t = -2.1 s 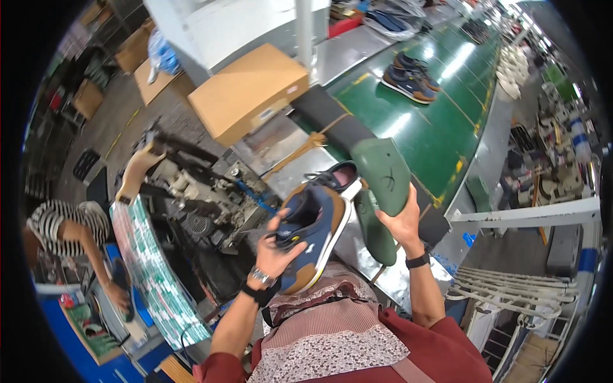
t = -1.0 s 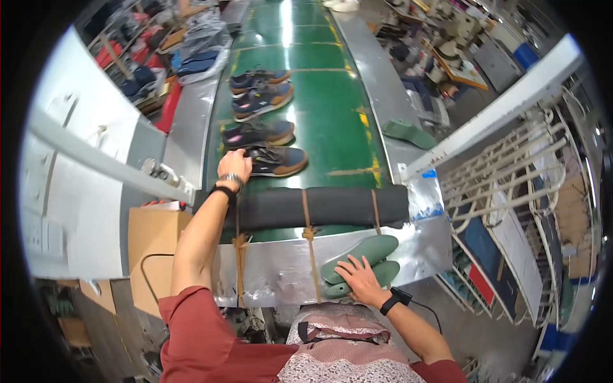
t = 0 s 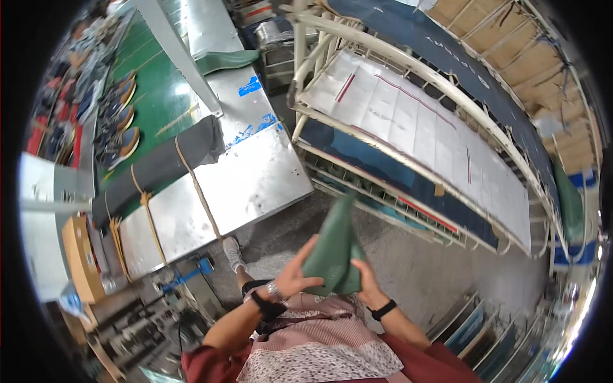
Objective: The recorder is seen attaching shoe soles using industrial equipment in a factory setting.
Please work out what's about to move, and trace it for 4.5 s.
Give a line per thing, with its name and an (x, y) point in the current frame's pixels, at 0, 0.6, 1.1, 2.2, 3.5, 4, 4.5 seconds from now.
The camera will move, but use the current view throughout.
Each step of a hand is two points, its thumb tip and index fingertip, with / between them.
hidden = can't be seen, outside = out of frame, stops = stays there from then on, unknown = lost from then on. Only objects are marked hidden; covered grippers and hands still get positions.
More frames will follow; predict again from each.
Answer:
navy and brown sneaker: hidden hidden outside (127, 370) (120, 360) (128, 361) (192, 374)
green shoe last: hidden hidden outside outside hidden hidden (106, 368)
left hand: (321, 281)/(314, 236) (373, 257)/(376, 234) (260, 382)/(245, 382) (157, 362)/(128, 355) (131, 341)/(123, 317) (141, 347)/(147, 330) (217, 374)/(208, 375)
right hand: (350, 261)/(345, 252) (402, 187)/(404, 185) (345, 246)/(344, 233) (127, 341)/(122, 326) (120, 346)/(101, 347) (126, 351)/(105, 331) (117, 347)/(129, 366)

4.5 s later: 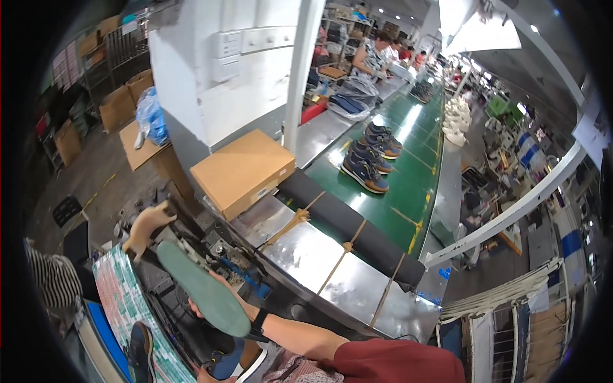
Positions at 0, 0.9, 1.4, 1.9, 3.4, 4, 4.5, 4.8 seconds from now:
navy and brown sneaker: (235, 364) (312, 263) stops
green shoe last: (204, 287) (368, 269) stops
navy and brown sneaker: (88, 342) (88, 342) (151, 347) (244, 326) (216, 270) (228, 288) (233, 375) (270, 299)
green shoe last: hidden hidden (129, 381) (160, 349) hidden hidden (189, 287) (345, 205)
left hand: (238, 377)/(214, 362) (219, 317)/(208, 304) (153, 361)/(138, 353) (234, 347)/(222, 324) (205, 283)/(235, 268) (219, 309)/(233, 293) (217, 382)/(223, 364) (268, 318)/(255, 308)
right hand: (210, 272)/(190, 292) (376, 271)/(385, 263) (347, 297)/(351, 285) (274, 315)/(263, 314) (204, 284)/(182, 245) (217, 315)/(212, 261) (187, 290)/(181, 280) (319, 262)/(330, 224)

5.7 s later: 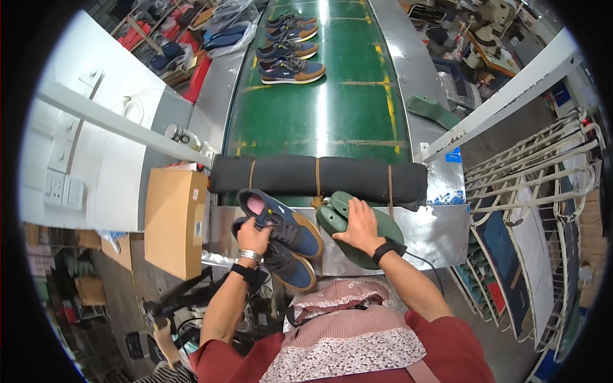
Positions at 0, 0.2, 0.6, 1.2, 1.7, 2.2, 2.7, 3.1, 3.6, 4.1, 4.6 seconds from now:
navy and brown sneaker: (283, 222) (268, 159) (278, 91) stops
green shoe last: (378, 222) (370, 221) (355, 234) (395, 270) (489, 304) (488, 272) (494, 262) (497, 259) hidden hidden hidden
navy and brown sneaker: (278, 259) (276, 199) (280, 117) stops
green shoe last: (347, 237) (340, 240) (367, 255) (405, 285) (487, 315) (493, 285) (498, 283) (500, 281) hidden hidden hidden
left hand: (271, 224)/(262, 223) (248, 159)/(244, 158) (314, 196)/(309, 186) (381, 296)/(379, 265) (477, 316)/(489, 299) (488, 280)/(489, 266) (493, 281)/(498, 266) (493, 273)/(497, 267) (430, 324)/(428, 309) outside outside
right hand: (337, 234)/(353, 200) (338, 240)/(344, 207) (348, 276)/(352, 251) (396, 302)/(393, 289) (489, 315)/(487, 311) (500, 283)/(500, 280) (503, 281)/(502, 280) (502, 279)/(501, 280) (492, 290)/(492, 286) (394, 312)/(393, 301) (350, 308)/(353, 298)

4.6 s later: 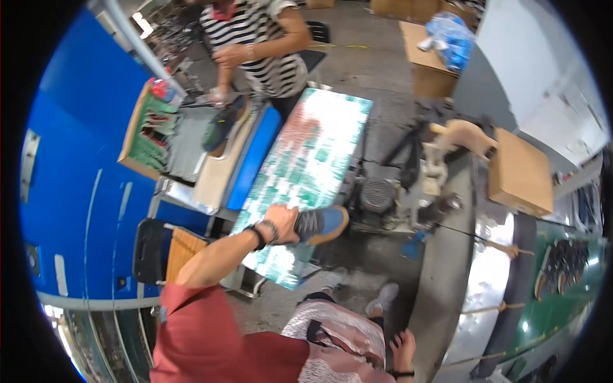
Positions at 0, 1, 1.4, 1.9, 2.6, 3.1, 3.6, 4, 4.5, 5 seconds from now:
navy and brown sneaker: (306, 225) (478, 226) (473, 238) (478, 237) (419, 319) (437, 296) (505, 285) (496, 290) stops
green shoe last: hidden hidden hidden hidden (446, 223) (484, 266) (489, 330) stops
navy and brown sneaker: (226, 126) (226, 126) (226, 126) (226, 126) (226, 126) (226, 126) (226, 126) (226, 126) (286, 188) (414, 286)
green shoe last: (213, 137) (213, 137) (213, 137) (213, 137) (213, 137) (213, 137) (213, 137) (213, 137) (248, 198) (356, 271)
left hand: (297, 239)/(291, 217) (449, 255)/(454, 207) (440, 259)/(442, 222) (461, 244)/(468, 252) (373, 313)/(377, 294) (408, 297)/(390, 274) (464, 292)/(478, 275) (334, 230)/(336, 210) (283, 204)/(277, 185) (381, 290)/(391, 266)
right hand: (408, 332)/(407, 330) (477, 223)/(502, 177) (476, 231)/(493, 183) (475, 238)/(504, 195) (472, 233)/(445, 226) (505, 274)/(483, 265) (481, 330)/(493, 322) (504, 318)/(503, 321) (459, 324)/(459, 325) (446, 290)/(429, 287)

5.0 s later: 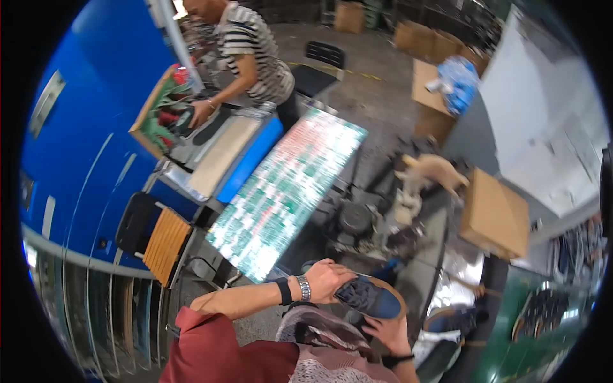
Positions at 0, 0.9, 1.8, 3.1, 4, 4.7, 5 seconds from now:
navy and brown sneaker: (455, 320) (455, 320) (455, 320) hidden (454, 327) (519, 324) (519, 324)
green shoe last: (437, 362) hidden hidden hidden outside (444, 379) outside
navy and brown sneaker: (362, 293) (430, 257) (424, 261) (446, 326) (454, 317) (505, 324) (505, 324)
green shoe last: (312, 268) hidden hidden (491, 344) (447, 363) (412, 375) (401, 381)
left hand: (337, 298)/(350, 278) (422, 277)/(417, 233) (413, 248)/(433, 256) (439, 318)/(445, 297) (467, 317)/(463, 306) (446, 349)/(448, 345) (414, 356)/(416, 353)
right hand: (402, 313)/(386, 308) (430, 250)/(458, 214) (413, 267)/(446, 231) (457, 354)/(485, 352) (430, 353)/(451, 356) (411, 365)/(397, 378) (411, 368)/(386, 374)

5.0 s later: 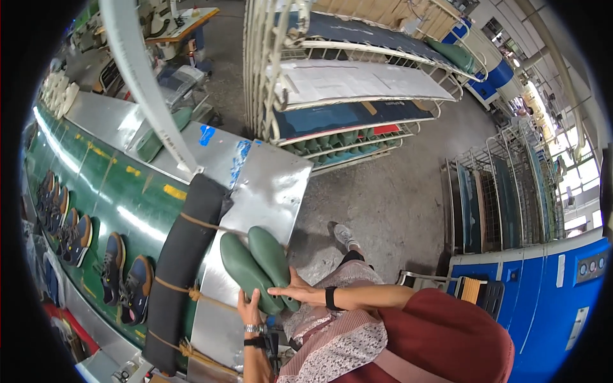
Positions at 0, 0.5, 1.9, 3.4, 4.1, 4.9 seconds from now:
green shoe last: (247, 270) (370, 180) hidden hidden hidden hidden
green shoe last: (273, 263) (384, 179) hidden hidden hidden hidden
left hand: (258, 291)/(249, 283) (386, 197)/(361, 178) (399, 349)/(392, 363) outside outside outside
right hand: (269, 289)/(285, 264) (384, 184)/(378, 179) (369, 234)/(359, 230) outside outside outside

